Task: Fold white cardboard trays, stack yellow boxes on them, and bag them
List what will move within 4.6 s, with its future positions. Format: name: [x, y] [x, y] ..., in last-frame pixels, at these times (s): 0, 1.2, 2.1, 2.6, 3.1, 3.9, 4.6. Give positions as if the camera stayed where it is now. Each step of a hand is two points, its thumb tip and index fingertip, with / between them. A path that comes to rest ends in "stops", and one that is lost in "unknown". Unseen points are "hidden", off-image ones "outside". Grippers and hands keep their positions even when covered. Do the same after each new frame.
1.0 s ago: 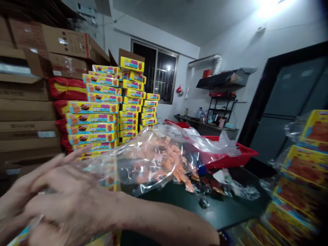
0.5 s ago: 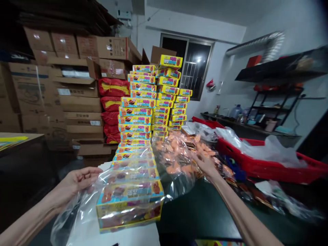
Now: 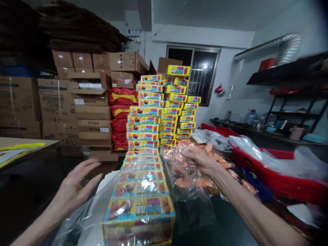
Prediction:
clear plastic bag: [136, 202] hidden outside outside outside outside [95, 166]
stack of yellow boxes in a white cardboard tray: [139, 202] [139, 202] [139, 202] [134, 207] [129, 212] [77, 218] [77, 218]
left hand: [106, 180]/[109, 173] outside outside unknown

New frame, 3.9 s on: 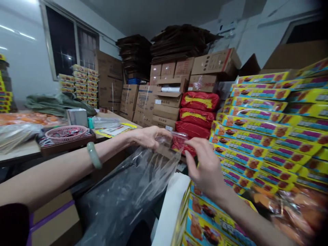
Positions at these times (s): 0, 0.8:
clear plastic bag: [131, 195] [222, 176]
left hand: [154, 146]/[174, 142] [161, 158]/[170, 148]
right hand: [186, 152]/[180, 144] [179, 140]/[202, 120]

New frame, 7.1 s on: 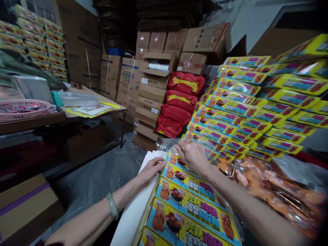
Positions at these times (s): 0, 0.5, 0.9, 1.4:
clear plastic bag: [187, 195] [185, 200] [183, 198] [183, 202]
right hand: [176, 146]/[181, 151] [170, 160]/[169, 165] [171, 147]/[172, 153] [171, 155]/[173, 163]

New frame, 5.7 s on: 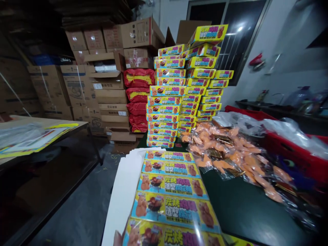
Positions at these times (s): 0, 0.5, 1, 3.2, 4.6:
clear plastic bag: hidden [162, 133] [159, 143] [142, 180] [198, 184]
stack of yellow boxes in a white cardboard tray: hidden [162, 134] [158, 147] [136, 180] [192, 183]

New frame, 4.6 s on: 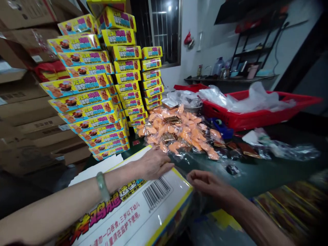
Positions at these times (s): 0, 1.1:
clear plastic bag: [138, 202] [135, 195]
left hand: [172, 165]/[168, 168] [155, 154]/[157, 154]
right hand: [193, 178]/[190, 181] [188, 188]/[186, 165]

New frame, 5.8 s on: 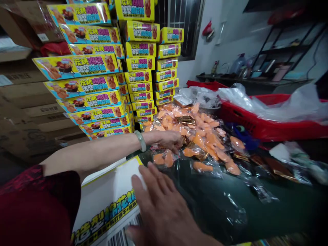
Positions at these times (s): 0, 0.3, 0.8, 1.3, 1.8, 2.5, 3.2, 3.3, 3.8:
clear plastic bag: [126, 198] [121, 193] [126, 196] [134, 185] [137, 182] [121, 186] [104, 204] [103, 204] [111, 200]
stack of yellow boxes in a white cardboard tray: [113, 208] [113, 208] [113, 208] [113, 208] [113, 208] [113, 208] [71, 220] [72, 218] [78, 212]
left hand: [177, 151]/[173, 149] [175, 152]/[169, 150] [172, 148]/[166, 147] [164, 145]/[161, 148] [166, 146]/[163, 147] [162, 142]/[155, 144] [130, 149]/[127, 153] [126, 147]/[124, 151] [122, 147]/[121, 151]
right hand: [144, 219]/[140, 176] [130, 224]/[134, 178] [178, 216]/[165, 182] [151, 161]/[146, 155] [166, 135]/[167, 136] [136, 189]/[134, 165] [144, 193]/[140, 170] [162, 202]/[155, 177] [176, 167]/[177, 160]

